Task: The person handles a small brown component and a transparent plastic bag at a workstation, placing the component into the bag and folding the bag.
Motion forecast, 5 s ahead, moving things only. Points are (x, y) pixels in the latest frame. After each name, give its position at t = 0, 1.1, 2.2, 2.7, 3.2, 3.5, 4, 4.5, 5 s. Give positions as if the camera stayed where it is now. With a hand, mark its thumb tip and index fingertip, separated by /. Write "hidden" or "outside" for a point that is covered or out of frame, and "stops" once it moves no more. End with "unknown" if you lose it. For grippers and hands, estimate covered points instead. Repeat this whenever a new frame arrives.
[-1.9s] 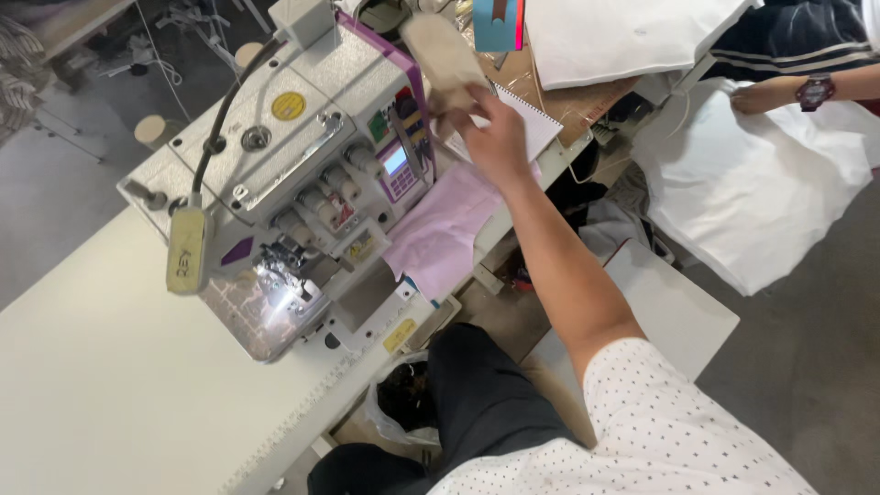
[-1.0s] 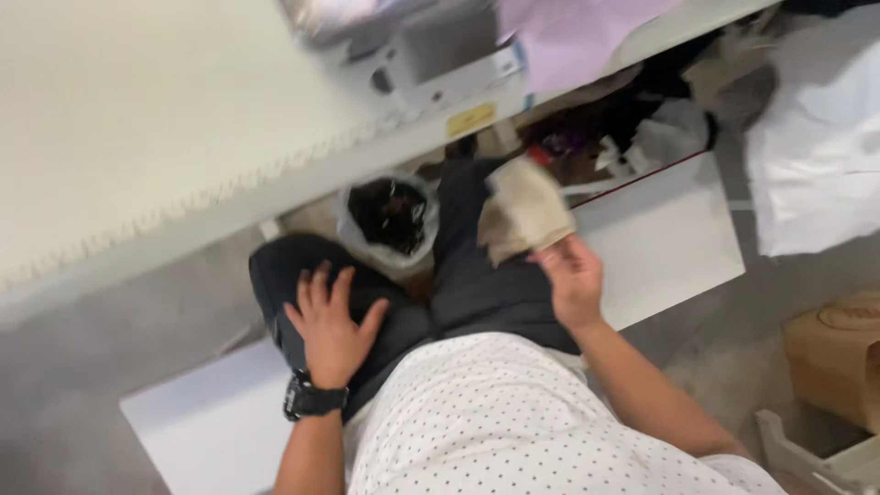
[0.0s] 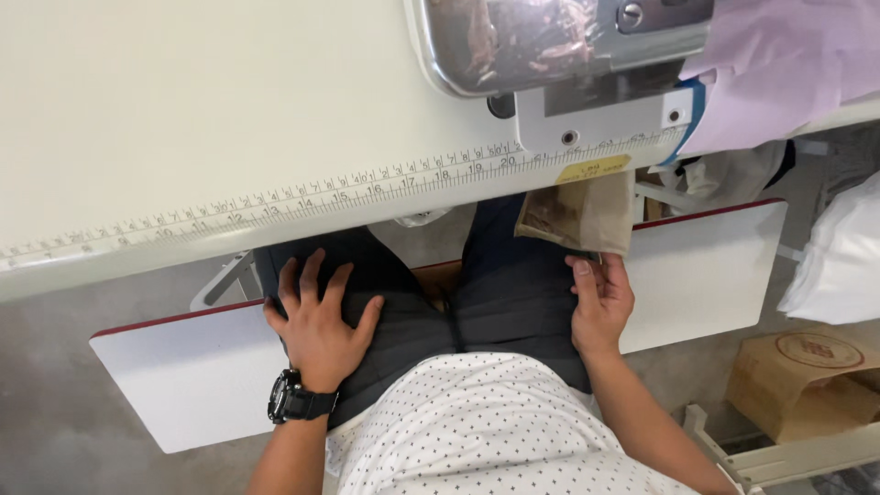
translucent plastic bag: (580, 213) (574, 283) (556, 292) (546, 310) (557, 325) (548, 318) stops
left hand: (380, 304)/(351, 275) (516, 346)/(521, 276) (506, 267)/(499, 233) (511, 270)/(502, 238) (523, 272)/(519, 252) (510, 264)/(505, 247) (510, 261)/(515, 256) (512, 282)/(519, 251) (512, 290)/(520, 258)
right hand: (581, 271)/(598, 246) (588, 323)/(625, 298) (605, 358)/(634, 327) (604, 367)/(608, 362) (580, 368)/(564, 330) (529, 305)/(528, 275) (519, 305)/(519, 278) stops

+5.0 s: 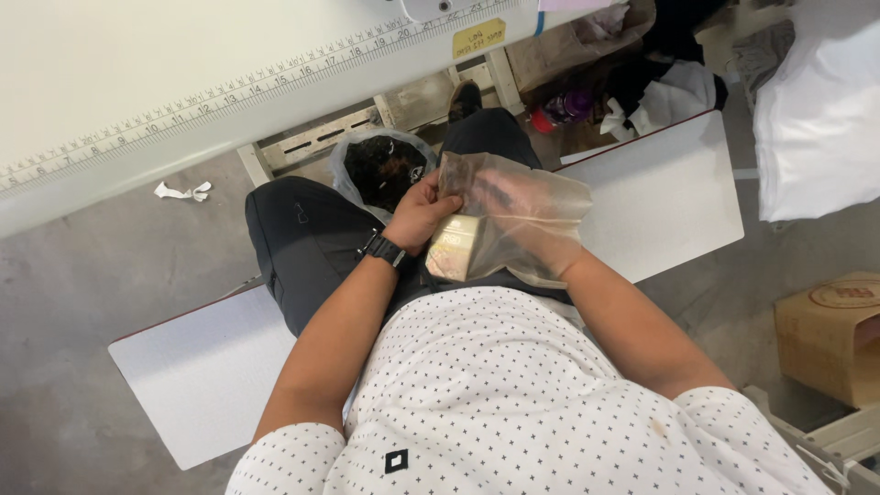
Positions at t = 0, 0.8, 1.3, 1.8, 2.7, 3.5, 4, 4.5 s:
translucent plastic bag: (509, 219) (506, 218) (505, 218) (503, 221) (497, 224) (469, 215) (459, 229) (457, 234)
left hand: (470, 205)/(471, 176) (461, 177)/(462, 166) (455, 174)/(462, 168) (455, 174)/(458, 165) (458, 181)/(463, 185) (427, 169)/(439, 165) (420, 178)/(436, 163) (420, 176)/(436, 165)
right hand: (473, 198)/(471, 184) (465, 193)/(463, 179) (473, 189)/(473, 180) (478, 201)/(468, 179) (457, 210)/(462, 192) (538, 270)/(545, 252) outside/(653, 491) unknown

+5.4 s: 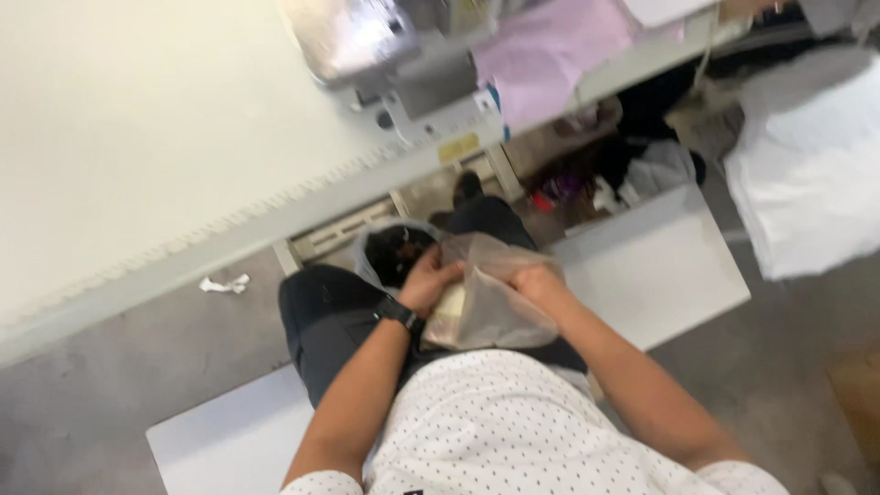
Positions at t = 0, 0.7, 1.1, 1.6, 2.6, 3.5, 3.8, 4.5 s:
small brown piece: hidden hidden hidden hidden (625, 217) (484, 274) stops
left hand: (479, 268)/(470, 246) (463, 281)/(453, 263) (458, 276)/(447, 266) (457, 275)/(443, 245) (475, 285)/(465, 247) (463, 278)/(474, 285) (467, 278)/(468, 289) (475, 284)/(478, 288)
right hand: (502, 298)/(494, 288) (474, 291)/(473, 281) (493, 300)/(502, 308) (496, 297)/(495, 298) (614, 247)/(632, 209) (470, 290)/(469, 269) (470, 292)/(464, 281) (472, 288)/(467, 286)

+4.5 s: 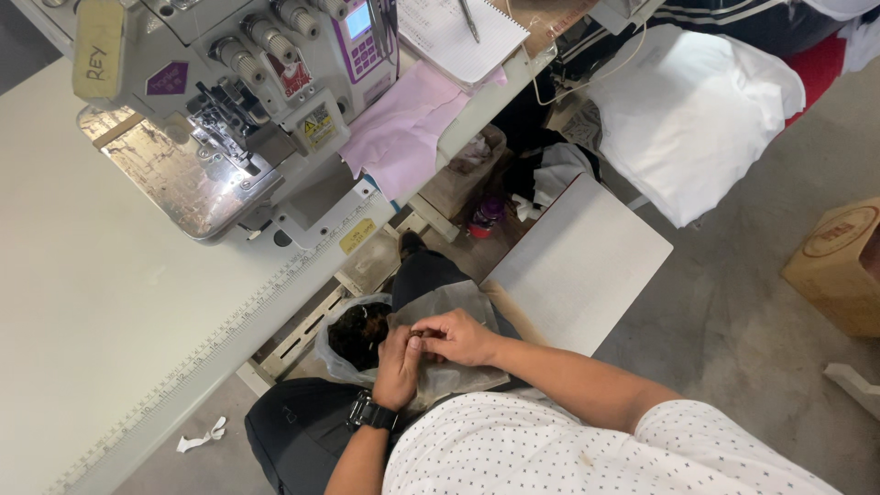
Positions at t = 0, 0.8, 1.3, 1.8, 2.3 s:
left hand: (418, 346)/(426, 345) (419, 348)/(426, 355) (420, 346)/(427, 354) (421, 344)/(426, 357) (419, 343)/(419, 323)
right hand: (415, 353)/(412, 352) (417, 354)/(417, 358) (418, 354)/(420, 358) (419, 351)/(419, 357) (421, 333)/(414, 334)

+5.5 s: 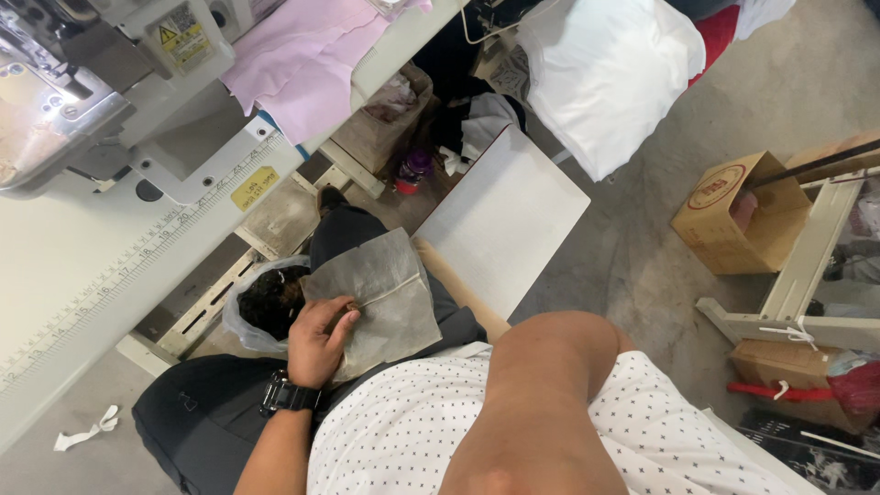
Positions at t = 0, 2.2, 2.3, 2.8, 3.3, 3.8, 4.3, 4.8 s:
translucent plastic bag: (374, 302) (378, 303) (377, 301) (383, 322) (383, 322) (382, 320) (381, 325) (381, 317)
small brown piece: hidden hidden hidden (321, 279) (359, 272) hidden hidden hidden

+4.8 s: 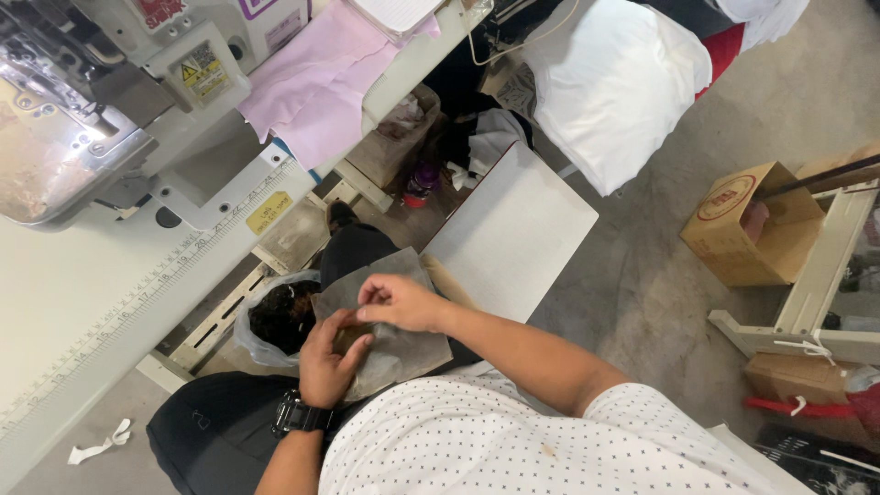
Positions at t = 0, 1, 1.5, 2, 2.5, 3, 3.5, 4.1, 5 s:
left hand: (374, 344)/(355, 315) (376, 346)/(360, 321) (376, 346)/(360, 323) (374, 346)/(358, 324) (372, 346)/(358, 323) (349, 334)/(341, 320) (342, 331)/(324, 318) stops
right hand: (360, 321)/(360, 310) (408, 311)/(437, 299) (407, 314)/(425, 298) (407, 309)/(425, 303) (408, 309)/(421, 312) stops

